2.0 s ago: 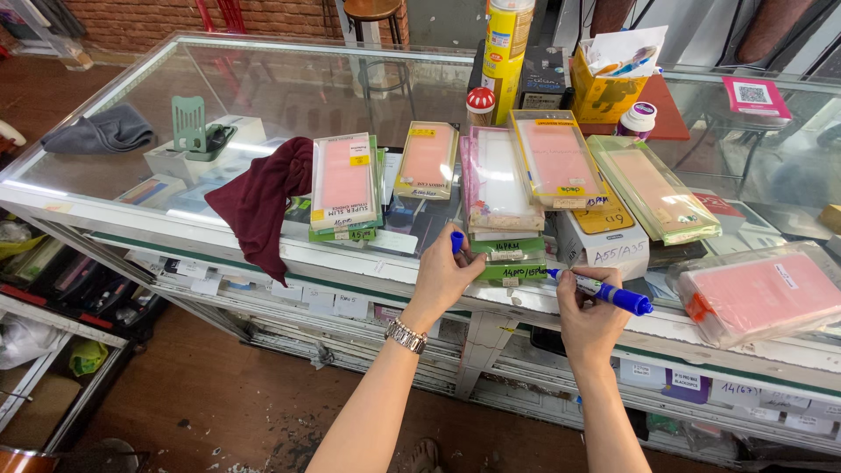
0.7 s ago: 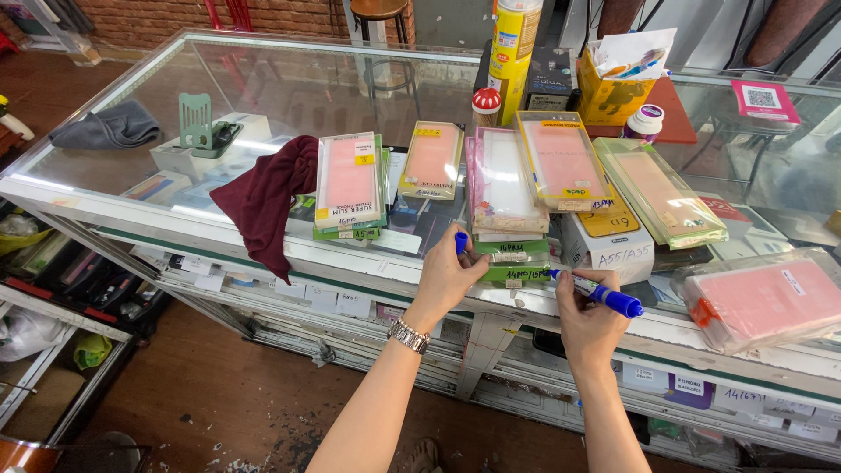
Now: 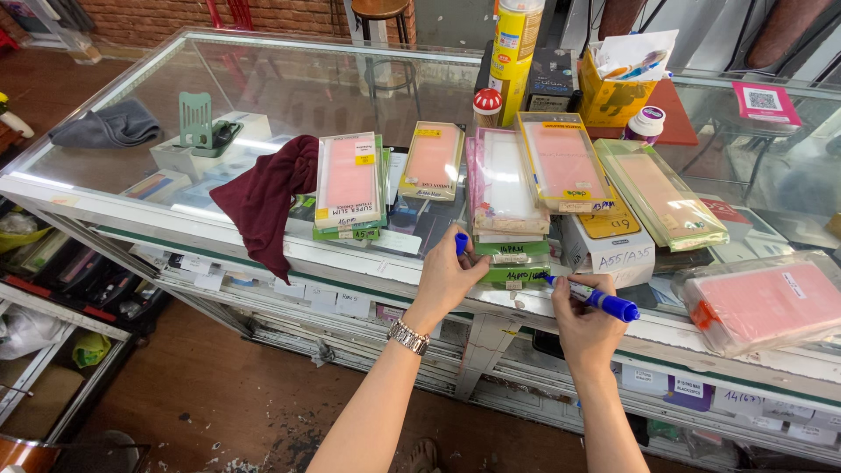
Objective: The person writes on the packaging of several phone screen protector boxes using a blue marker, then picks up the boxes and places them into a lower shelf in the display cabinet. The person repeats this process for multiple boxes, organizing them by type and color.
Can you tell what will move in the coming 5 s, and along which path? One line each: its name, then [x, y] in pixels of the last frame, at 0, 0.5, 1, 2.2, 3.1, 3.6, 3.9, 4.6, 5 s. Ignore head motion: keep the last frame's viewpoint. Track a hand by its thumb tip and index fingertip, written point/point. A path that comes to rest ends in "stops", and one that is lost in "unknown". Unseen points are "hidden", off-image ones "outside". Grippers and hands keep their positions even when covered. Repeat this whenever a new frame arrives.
blue marker: [595, 297] [585, 278] [565, 253] [572, 248] [580, 246] [578, 246] [578, 246] [612, 270] [582, 271]
blue marker cap: [461, 243] [459, 242] [460, 242] [458, 242] [456, 242] [456, 243] [457, 243] [452, 256] [446, 232]
left hand: [490, 259]/[468, 253] [490, 259]/[466, 253] [488, 261]/[466, 251] [486, 261]/[464, 252] [484, 260]/[462, 253] [485, 260]/[462, 254] [484, 261]/[462, 255] [486, 260]/[463, 261] [478, 233]/[458, 240]
right hand: [557, 279]/[571, 282] [547, 262]/[558, 257] [531, 245]/[544, 247] [536, 241]/[547, 245] [545, 235]/[555, 240] [545, 240]/[557, 245] [546, 240]/[558, 245] [575, 253]/[582, 251] [545, 253]/[556, 244]

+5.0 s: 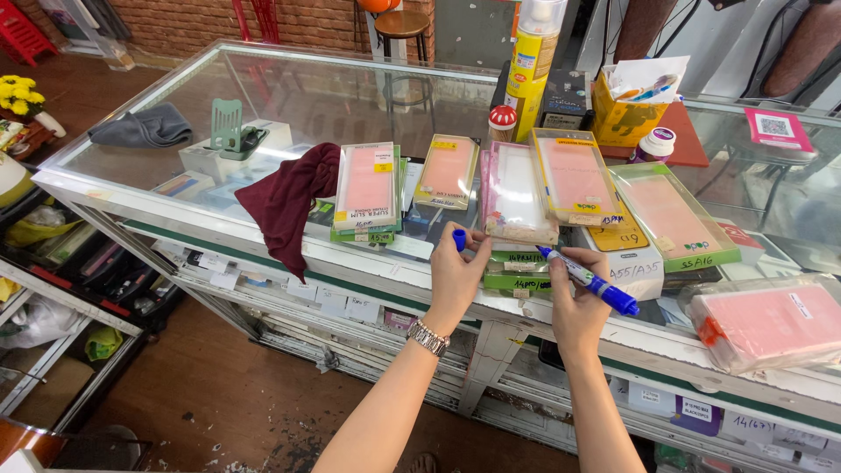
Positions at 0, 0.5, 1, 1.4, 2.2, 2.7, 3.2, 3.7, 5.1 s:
blue marker cap: [459, 239] [472, 229] [463, 233] [463, 232] [464, 233] [466, 233] [461, 233] [464, 239] [456, 252]
left hand: [490, 241]/[469, 247] [512, 234]/[483, 235] [499, 232]/[477, 236] [495, 228]/[475, 236] [495, 228]/[477, 235] [497, 229]/[478, 236] [487, 227]/[474, 237] [489, 232]/[473, 241] [488, 248]/[473, 254]
right hand: [554, 262]/[565, 254] [565, 253]/[575, 251] [546, 250]/[564, 246] [546, 252]/[557, 254] [539, 254]/[548, 251] [535, 258]/[543, 255] [563, 253]/[564, 258] [565, 251]/[567, 248] [574, 252]/[584, 237]

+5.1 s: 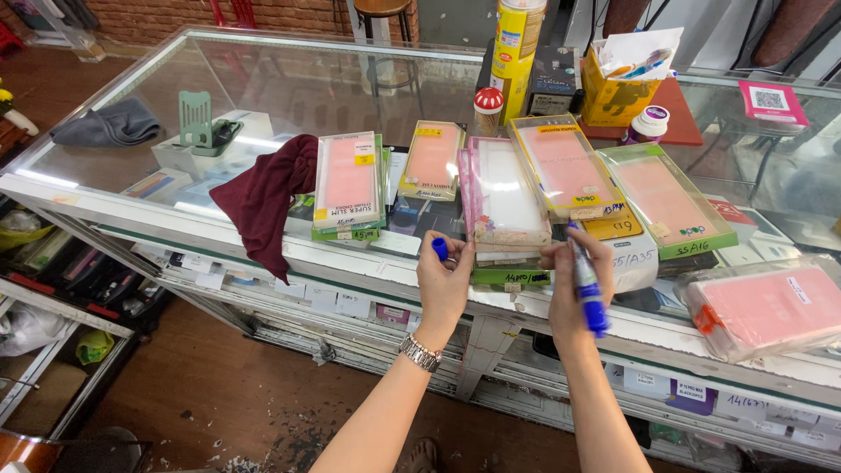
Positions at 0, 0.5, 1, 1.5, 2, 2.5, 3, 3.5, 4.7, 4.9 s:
blue marker: [586, 281] [536, 259] [571, 275] [560, 273] [564, 273] [571, 276] [578, 276] [582, 276] [582, 263] [584, 268]
blue marker cap: [440, 248] [439, 247] [448, 249] [448, 250] [448, 250] [448, 249] [449, 250] [448, 251] [445, 223] [443, 234]
left hand: [473, 242]/[458, 249] [476, 246]/[456, 250] [491, 251]/[462, 251] [490, 252]/[461, 252] [489, 252]/[461, 253] [490, 252]/[462, 254] [490, 252]/[462, 253] [489, 253]/[460, 254] [478, 220]/[459, 223] [475, 229]/[458, 236]
right hand: [561, 246]/[572, 230] [524, 239]/[523, 219] [525, 256]/[532, 250] [517, 258]/[526, 251] [522, 257]/[529, 250] [528, 256]/[534, 252] [532, 254]/[540, 251] [537, 254]/[544, 251] [546, 235]/[554, 231] [547, 241]/[555, 240]

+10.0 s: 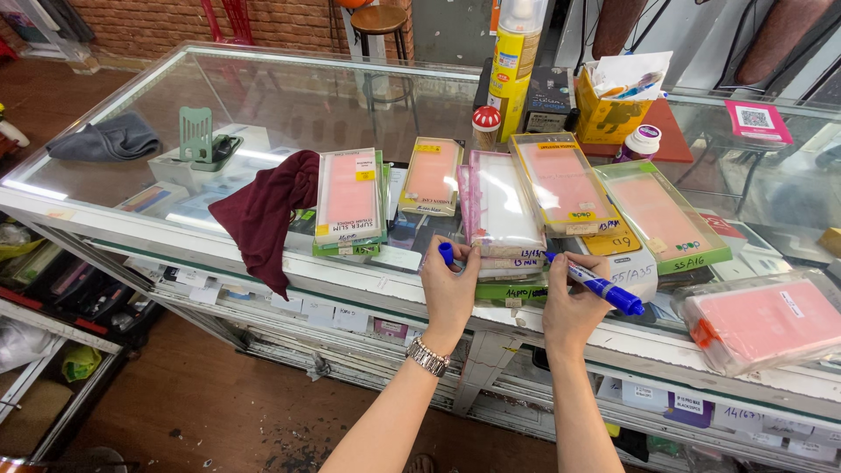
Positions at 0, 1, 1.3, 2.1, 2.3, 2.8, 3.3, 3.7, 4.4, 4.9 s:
blue marker: [595, 282] [604, 304] [582, 299] [553, 302] [556, 312] [449, 252] [436, 246] [445, 275] stops
blue marker cap: [447, 254] [449, 264] [481, 288] [502, 317] [502, 321] [474, 307] [449, 294] [430, 283] stops
pink-edged screen protector boxes with white insert: [503, 204] [503, 204] [503, 204] [503, 204] [503, 204] [503, 204] [503, 204] [504, 207] [522, 211] [532, 224]
left hand: [478, 248]/[461, 257] [481, 258]/[462, 265] [503, 287]/[489, 286] [518, 321]/[505, 321] [512, 328]/[508, 328] [448, 299]/[430, 274] [433, 262]/[415, 243] [478, 229]/[467, 220] [481, 207]/[467, 211] [477, 217]/[464, 217]
right hand: [558, 256]/[565, 260] [565, 276]/[572, 274] [529, 283]/[535, 282] [533, 309]/[525, 294] [525, 313]/[521, 308] [431, 264]/[446, 268] [546, 260]/[542, 253] [549, 253]/[549, 240] [559, 231]/[548, 220] [552, 239]/[543, 229]

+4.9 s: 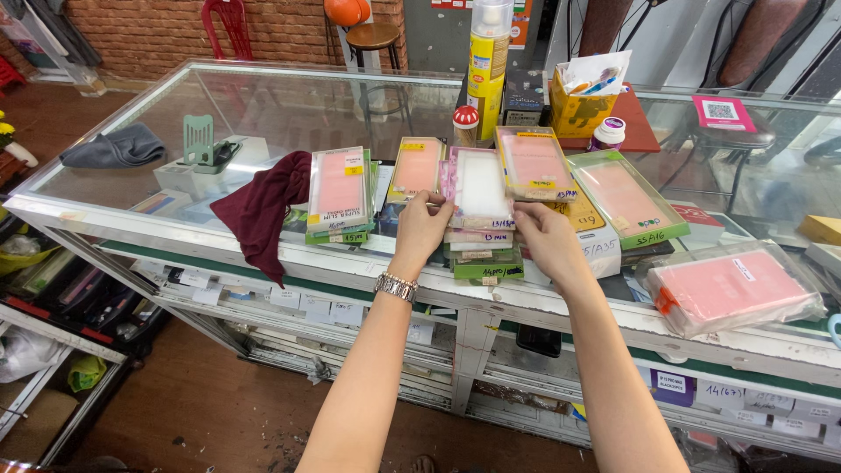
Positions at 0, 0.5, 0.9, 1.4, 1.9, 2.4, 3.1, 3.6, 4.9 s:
yellow-edged screen protector boxes with pink inserts: [535, 163] [535, 163] [533, 166] [480, 186] [480, 188] [443, 243] [368, 350] [354, 472] [325, 432]
pink-edged screen protector boxes with white insert: [480, 188] [481, 189] [471, 219] [471, 219] [472, 264] [481, 469] outside outside outside
left hand: [452, 203]/[441, 204] [452, 192]/[445, 184] [502, 172]/[505, 175] [443, 189]/[432, 188] [448, 193]/[454, 199] [406, 247]/[422, 245] [338, 364]/[334, 342] [292, 463]/[320, 432] [286, 427]/[302, 423]
right hand: [516, 217]/[510, 211] [594, 189]/[599, 182] [570, 179]/[564, 183] [517, 197]/[520, 193] [509, 210]/[502, 211] [481, 181]/[481, 162] [384, 300]/[367, 305] [346, 434]/[339, 408] [332, 425]/[333, 399]

